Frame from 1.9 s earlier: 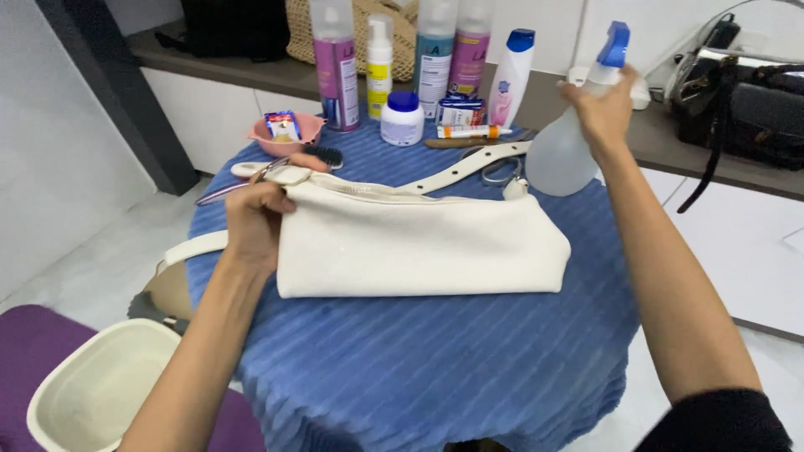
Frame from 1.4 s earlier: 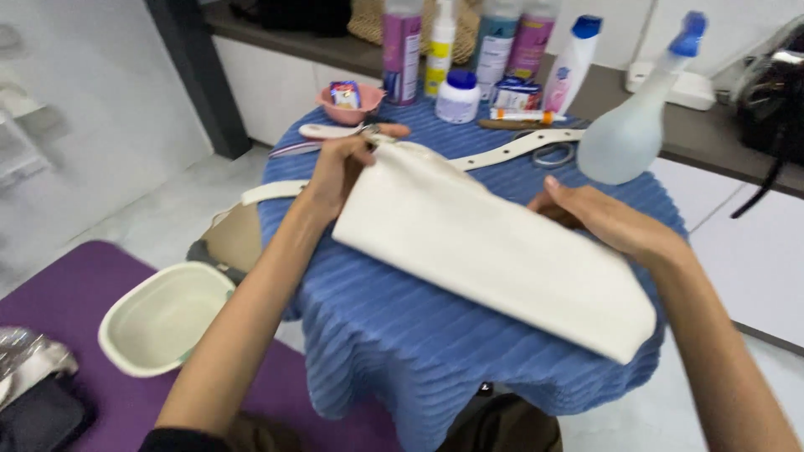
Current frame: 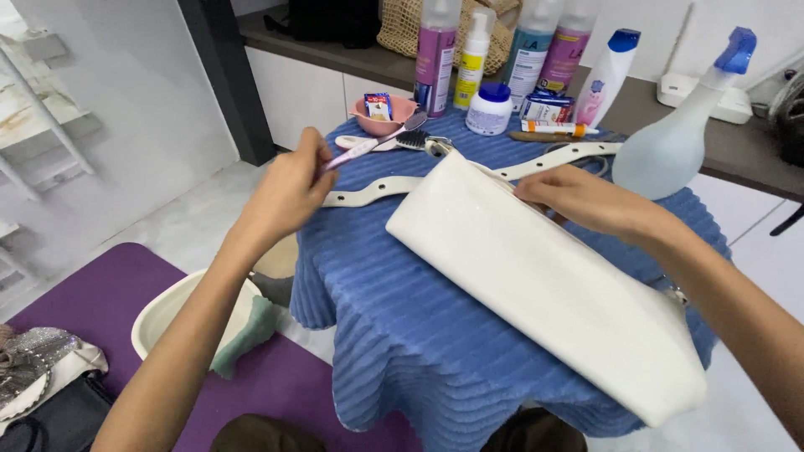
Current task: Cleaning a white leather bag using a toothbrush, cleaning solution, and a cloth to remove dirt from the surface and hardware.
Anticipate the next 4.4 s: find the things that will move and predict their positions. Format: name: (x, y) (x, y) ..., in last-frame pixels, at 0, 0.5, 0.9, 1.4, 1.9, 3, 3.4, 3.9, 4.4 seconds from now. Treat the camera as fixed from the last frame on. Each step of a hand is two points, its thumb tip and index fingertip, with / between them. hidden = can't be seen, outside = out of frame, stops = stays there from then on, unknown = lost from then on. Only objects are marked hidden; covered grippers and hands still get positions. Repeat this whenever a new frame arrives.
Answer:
white leather bag: (543, 286) (537, 288) (535, 282) (524, 211) (556, 280) (515, 259) (515, 264) (479, 265) (460, 293)
purple and white toothbrush: (358, 149) (395, 206) (415, 228) (475, 153) (529, 157) (496, 126) (497, 148) (458, 175) (446, 173)
left hand: (332, 179)/(324, 162) (372, 227)/(379, 205) (392, 246)/(399, 227) (436, 185)/(448, 142) (484, 194)/(510, 159) (472, 172)/(485, 121) (444, 182)/(459, 148) (435, 194)/(450, 179) (429, 178)/(440, 177)
right hand: (513, 186)/(505, 209) (489, 163)/(481, 170) (479, 176)/(466, 178) (558, 79)/(559, 70) (680, 133)/(639, 114) (634, 158)/(674, 103) (645, 152)/(655, 106) (557, 143)/(535, 138) (497, 177)/(478, 183)

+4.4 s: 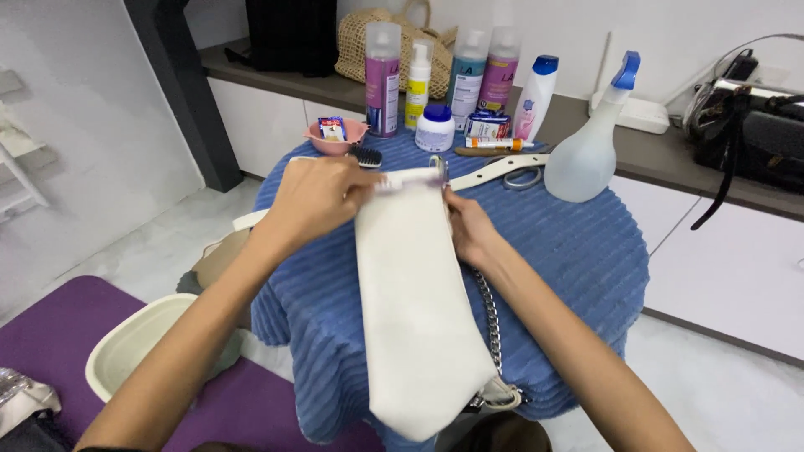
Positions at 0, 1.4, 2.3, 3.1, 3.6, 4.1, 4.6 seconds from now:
white leather bag: (417, 301) (430, 303) (450, 302) (433, 302) (429, 305) (427, 313) (427, 313)
purple and white toothbrush: (383, 186) (350, 207) (322, 202) (318, 199) (367, 195) (368, 208) (372, 209)
left hand: (368, 191)/(379, 190) (333, 209)/(341, 203) (312, 210)/(322, 201) (305, 209)/(316, 202) (355, 202)/(365, 193) (353, 218)/(364, 207) (360, 223)/(368, 214)
right hand: (443, 190)/(428, 197) (432, 191)/(418, 208) (436, 204)/(429, 219) (439, 184)/(421, 202) (451, 192)/(418, 202) (459, 201)/(427, 205) (454, 205)/(430, 207)

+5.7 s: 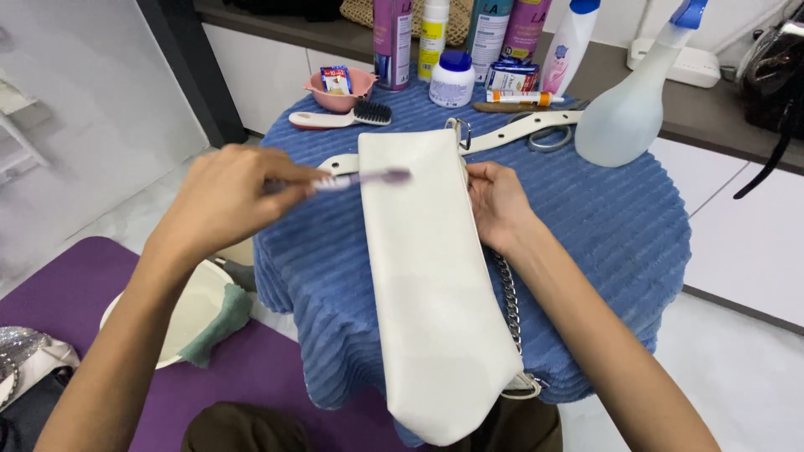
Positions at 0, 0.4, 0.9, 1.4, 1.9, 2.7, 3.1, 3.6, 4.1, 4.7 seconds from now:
purple and white toothbrush: (330, 183) (327, 196) (312, 214) (295, 229) (302, 244) (342, 235) (348, 212) (367, 212) (396, 212) (403, 187)
left hand: (315, 199)/(326, 193) (311, 196)/(317, 190) (292, 214)/(309, 212) (280, 238)/(303, 223) (279, 244)/(307, 229) (322, 241)/(339, 231) (332, 226)/(349, 217) (352, 224)/(363, 219) (379, 212)/(386, 207) (384, 197)/(393, 185)
right hand: (469, 170)/(447, 172) (467, 169)/(445, 172) (464, 172)/(449, 175) (466, 175)/(449, 179) (471, 204)/(450, 210) (483, 200)/(454, 208) (477, 205)/(451, 208) (478, 208)/(452, 205) (480, 210)/(454, 202) (486, 208)/(464, 203)

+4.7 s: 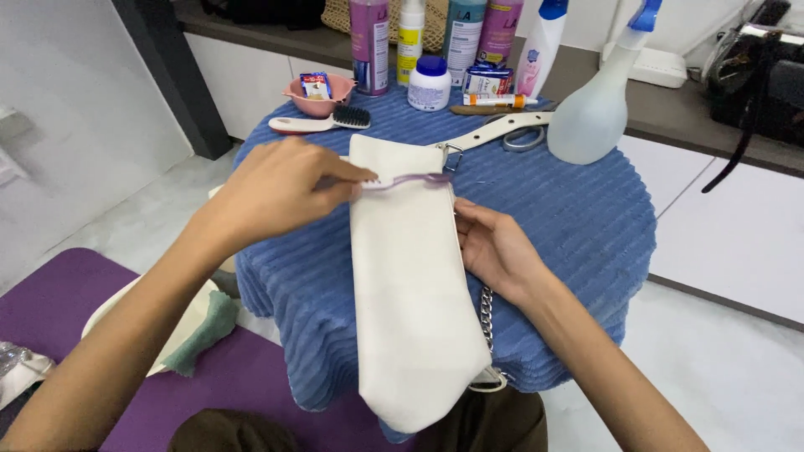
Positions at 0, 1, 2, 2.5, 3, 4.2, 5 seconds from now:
white leather bag: (412, 282) (423, 280) (424, 281) (428, 276) (427, 276) (426, 226) (423, 229)
purple and white toothbrush: (374, 183) (384, 233) (345, 233) (332, 234) (318, 243) (311, 258) (338, 261)
left hand: (356, 193)/(366, 181) (362, 232)/(387, 219) (319, 240)/(348, 228) (310, 247)/(333, 236) (295, 259)/(323, 245) (285, 267)/(319, 248) (314, 257)/(342, 242)
right hand: (459, 203)/(438, 198) (455, 205)/(438, 198) (456, 203)/(440, 197) (459, 203)/(443, 199) (459, 213)/(438, 215) (469, 210)/(444, 207) (471, 217)/(447, 212)

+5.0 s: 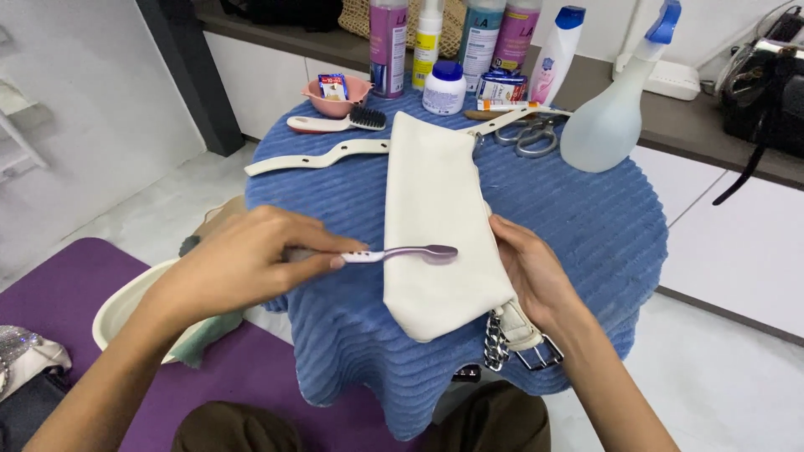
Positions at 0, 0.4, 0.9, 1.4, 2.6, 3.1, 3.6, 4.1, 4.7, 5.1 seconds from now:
purple and white toothbrush: (359, 256) (370, 228) (393, 225) (428, 232) (385, 181) (365, 201) (327, 285) (304, 268) (316, 274) (339, 333)
left hand: (336, 251)/(363, 238) (350, 237)/(378, 225) (371, 226)/(396, 217) (402, 225)/(424, 216) (367, 182)/(385, 182) (339, 201)/(361, 204) (307, 287)/(342, 282) (288, 274)/(318, 261) (285, 291)/(321, 270) (295, 343)/(338, 319)
right hand: (488, 218)/(463, 213) (494, 221)/(467, 211) (494, 222)/(469, 214) (499, 222)/(473, 217) (518, 211)/(475, 213) (518, 212)/(478, 216) (516, 212)/(482, 215) (515, 213)/(483, 216) (513, 215)/(483, 219) (501, 223)/(472, 214)

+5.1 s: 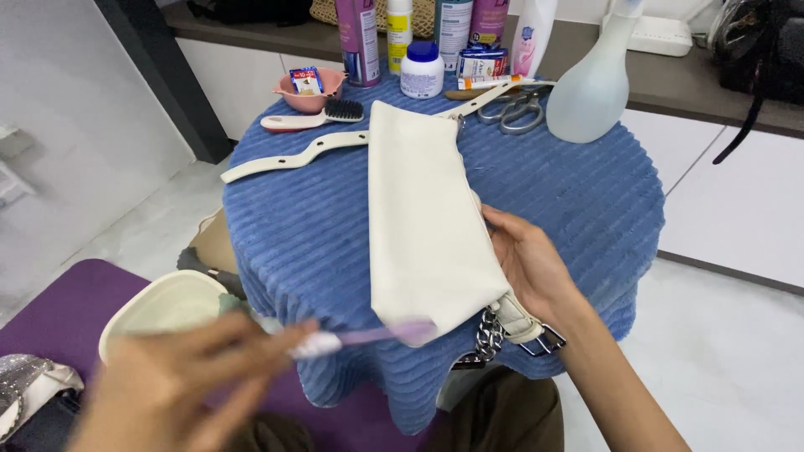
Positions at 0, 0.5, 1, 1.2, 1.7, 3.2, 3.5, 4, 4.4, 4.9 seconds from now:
white leather bag: (428, 223) (424, 223) (492, 186) (489, 189) (493, 185) stops
purple and white toothbrush: (317, 343) (326, 342) (307, 247) (335, 266) (328, 265) (424, 215) (345, 225) (390, 211) (344, 216) (309, 201)
left hand: (271, 358)/(314, 328) (287, 368)/(317, 323) (290, 276)/(300, 243) (302, 285)/(324, 251) (306, 292)/(327, 260) (401, 228)/(413, 207) (331, 238)/(346, 216) (369, 220)/(377, 214) (320, 226)/(330, 222) (289, 211)/(308, 193)
right hand: (481, 210)/(452, 203) (477, 213)/(452, 195) (487, 224)/(498, 220) (471, 223)/(461, 208) (464, 230)/(444, 210) (464, 234)/(444, 214) (466, 234)/(451, 227) (468, 234)/(458, 211) (468, 232)/(458, 208) (467, 232)/(452, 229)

